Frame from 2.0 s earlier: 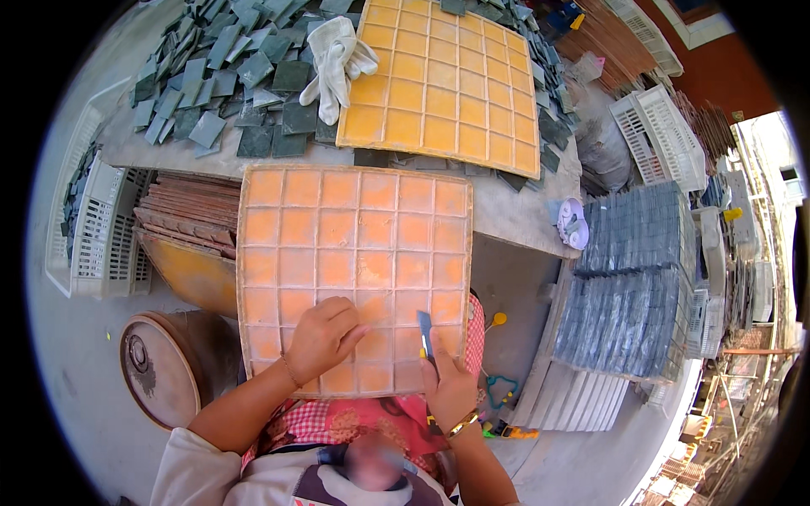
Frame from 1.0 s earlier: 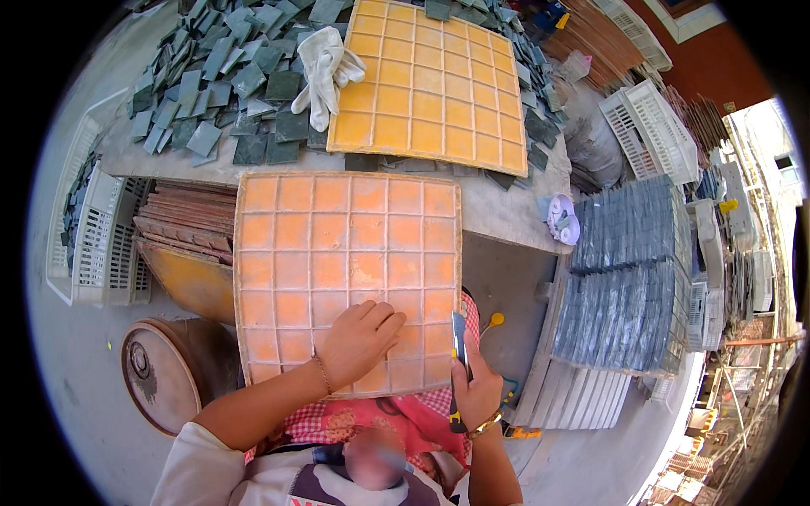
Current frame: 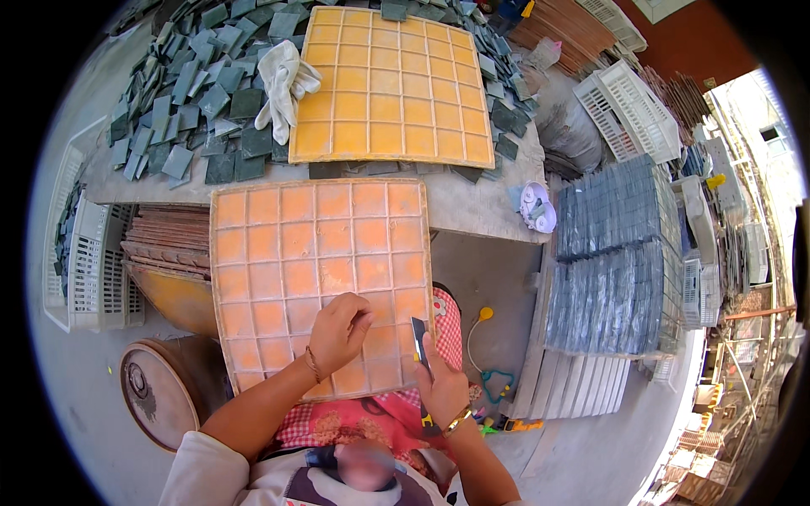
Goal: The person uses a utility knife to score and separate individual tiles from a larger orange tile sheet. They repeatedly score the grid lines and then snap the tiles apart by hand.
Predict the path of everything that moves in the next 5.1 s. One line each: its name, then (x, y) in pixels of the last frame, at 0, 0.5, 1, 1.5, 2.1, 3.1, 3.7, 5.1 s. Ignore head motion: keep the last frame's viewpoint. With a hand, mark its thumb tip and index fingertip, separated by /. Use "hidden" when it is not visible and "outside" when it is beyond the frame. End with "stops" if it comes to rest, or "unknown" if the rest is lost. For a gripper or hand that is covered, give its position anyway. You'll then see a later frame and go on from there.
orange gridded tile sheet: (321, 285) (334, 269) (325, 281) (333, 276) (346, 274) (318, 275) (313, 270) (325, 268)
black and yellow utility knife: (423, 362) (439, 345) (437, 353) (461, 351) (458, 304) (445, 311) (433, 297) (464, 313)
left hand: (372, 313)/(368, 310) (380, 303)/(375, 298) (371, 310)/(366, 306) (416, 323)/(417, 310) (388, 313)/(387, 306) (300, 286)/(296, 285) (298, 283)/(294, 281) (345, 291)/(344, 287)
right hand: (421, 363)/(433, 329) (427, 355)/(443, 319) (421, 361)/(434, 327) (458, 352)/(473, 320) (453, 315)/(461, 279) (436, 313)/(448, 279) (427, 306)/(435, 273) (455, 312)/(471, 281)

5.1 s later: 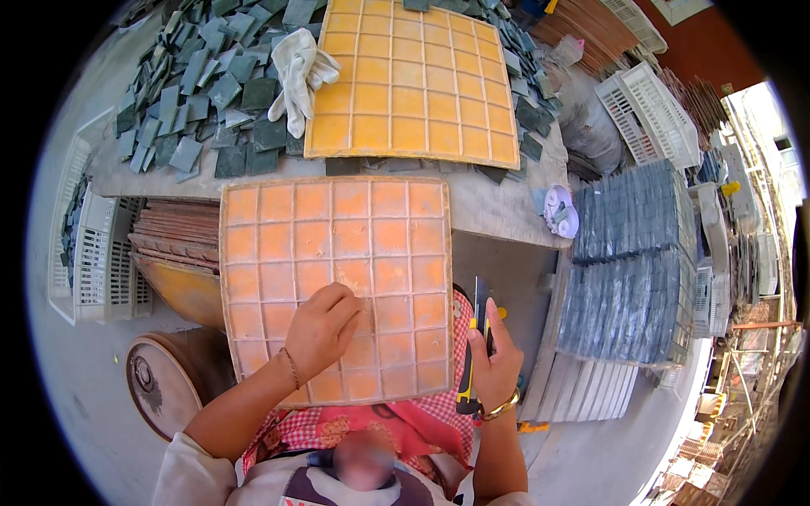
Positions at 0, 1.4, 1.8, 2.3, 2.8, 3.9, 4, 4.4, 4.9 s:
orange gridded tile sheet: (337, 287) (343, 286) (324, 277) (317, 293) (279, 302) (269, 269) (269, 271) (272, 285) (256, 300)
black and yellow utility knife: (478, 335) (480, 280) (431, 286) (426, 304) (389, 322) (349, 300) (351, 304) (357, 319) (336, 375)
left hand: (358, 312)/(357, 308) (352, 307)/(355, 293) (336, 301)/(339, 288) (325, 315)/(331, 300) (287, 326)/(293, 309) (211, 293)/(209, 272) (211, 295)/(209, 273) (214, 305)/(212, 283) (201, 317)/(197, 295)
right hand: (469, 334)/(487, 303) (473, 283)/(475, 241) (419, 286)/(433, 250) (417, 302)/(431, 268) (380, 316)/(393, 277) (354, 305)/(330, 274) (356, 316)/(333, 282) (364, 333)/(340, 305) (342, 377)/(316, 346)

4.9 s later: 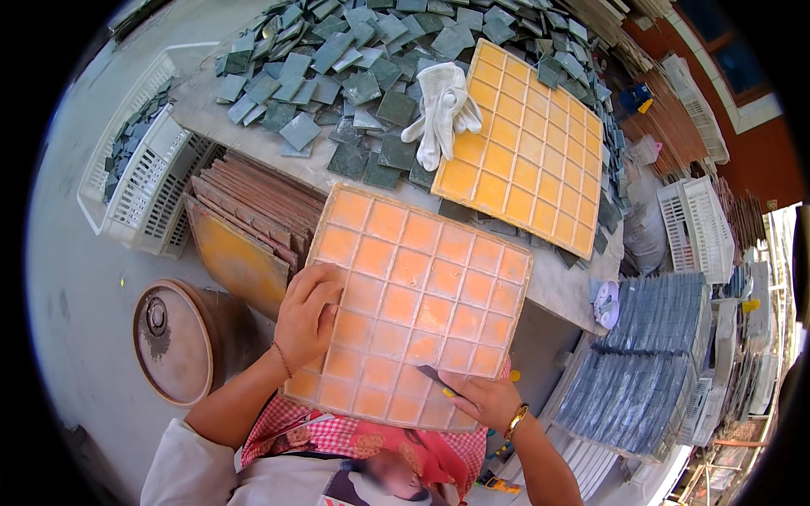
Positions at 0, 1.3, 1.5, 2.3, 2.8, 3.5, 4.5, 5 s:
orange gridded tile sheet: (408, 310) (330, 266) (326, 265) (325, 268) stops
black and yellow utility knife: (453, 391) (392, 201) (389, 203) (388, 212) (389, 212) (388, 237) (374, 238) (375, 240)
left hand: (329, 305)/(338, 284) (283, 277)/(289, 254) (281, 274)/(287, 252) (282, 281)/(288, 258) stops
right hand: (454, 394)/(445, 363) (396, 215)/(376, 186) (390, 216)/(373, 186) (384, 228)/(369, 196) (387, 226)/(373, 193) (386, 245)/(372, 214) (370, 248)/(361, 209) (381, 253)/(354, 223)

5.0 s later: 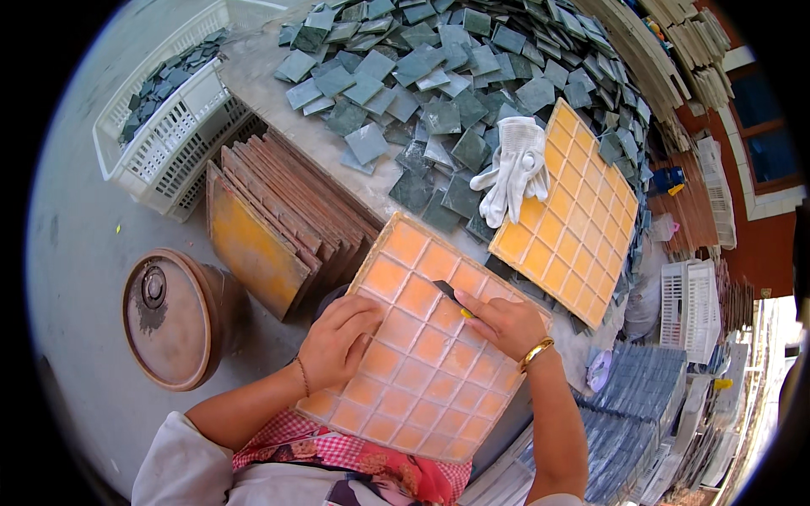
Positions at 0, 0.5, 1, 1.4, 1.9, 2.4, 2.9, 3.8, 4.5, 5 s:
orange gridded tile sheet: (421, 339) (431, 336) (428, 333) (430, 339) (432, 340) (450, 348) (454, 357) (447, 381) (474, 386) (434, 375)
black and yellow utility knife: (471, 312) (474, 301) (473, 307) (476, 321) (484, 334) (465, 345) (463, 348) (465, 384) (519, 414) (457, 351)
left hand: (364, 336)/(379, 318) (374, 334)/(390, 316) (368, 331)/(384, 312) (371, 334)/(387, 317) (371, 337)/(387, 321) (385, 344)/(402, 327) (390, 350)/(408, 332) (405, 362)/(419, 342) (495, 311)/(495, 307) (357, 324)/(345, 326)
right hand: (469, 323)/(457, 292) (476, 312)/(460, 282) (467, 323)/(459, 287) (467, 336)/(464, 300) (477, 329)/(493, 299) (462, 337)/(487, 310) (463, 339)/(485, 316) (465, 374)/(488, 343) (517, 410)/(539, 379) (449, 343)/(470, 309)

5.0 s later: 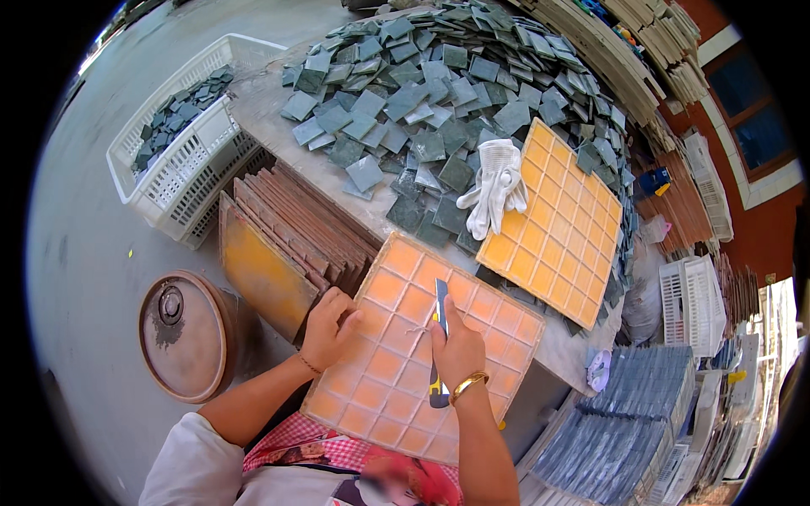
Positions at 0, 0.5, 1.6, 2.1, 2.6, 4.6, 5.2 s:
orange gridded tile sheet: (420, 348) (408, 346) (400, 351) (415, 359) (425, 359) (398, 328) (398, 335)
black and yellow utility knife: (440, 331) (420, 329) (391, 328) (416, 335) (464, 366) (427, 270) (420, 290)
left hand: (358, 307)/(349, 310) (349, 308)/(343, 311) (339, 312)/(335, 313) (352, 316)/(348, 317) (428, 304)/(434, 294) (363, 296)/(360, 288) (362, 299)/(359, 291)
right hand: (433, 324)/(449, 297) (415, 322)/(435, 299) (388, 320)/(410, 297) (410, 323)/(434, 300) (465, 355)/(486, 332) (426, 275)/(412, 247) (416, 294)/(409, 264)

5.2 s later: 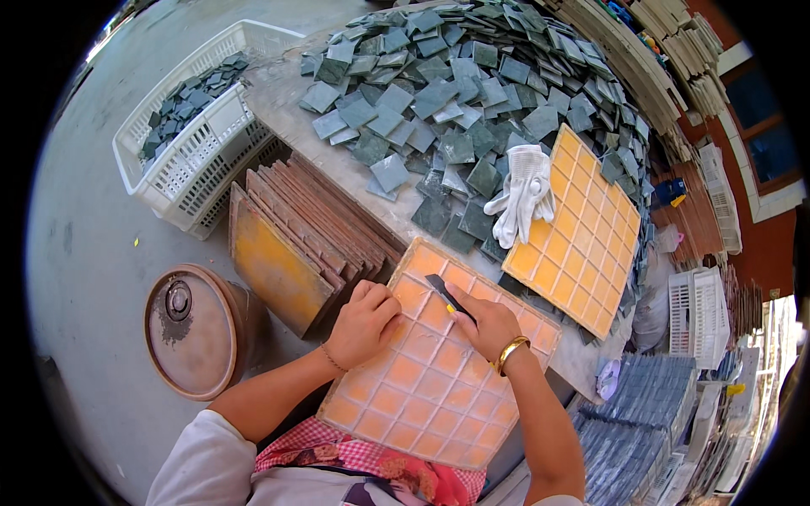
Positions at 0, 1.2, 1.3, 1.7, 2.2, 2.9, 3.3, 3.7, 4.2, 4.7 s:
orange gridded tile sheet: (437, 355) (419, 363) (418, 366) (428, 367) (430, 371) (449, 376) (453, 373) (439, 368) (442, 372) (448, 371)
black and yellow utility knife: (458, 309) (405, 321) (401, 326) (403, 322) (398, 341) (462, 377) (458, 335) (435, 345) (448, 346) (461, 364)
left hand: (399, 317)/(397, 310) (370, 310)/(362, 273) (371, 312)/(363, 274) (378, 311)/(369, 273) (380, 314)/(371, 277) (414, 294)/(410, 287) (397, 304)/(389, 303) (380, 330)/(372, 312) (384, 332)/(377, 313) (432, 301)/(431, 297)
right hand: (454, 313)/(448, 280) (399, 314)/(421, 288) (394, 319)/(416, 294) (398, 314)/(419, 289) (393, 332)/(412, 304) (457, 371)/(475, 340) (449, 330)/(461, 297) (429, 338)/(443, 306) (438, 343)/(454, 313) (454, 360)/(469, 325)

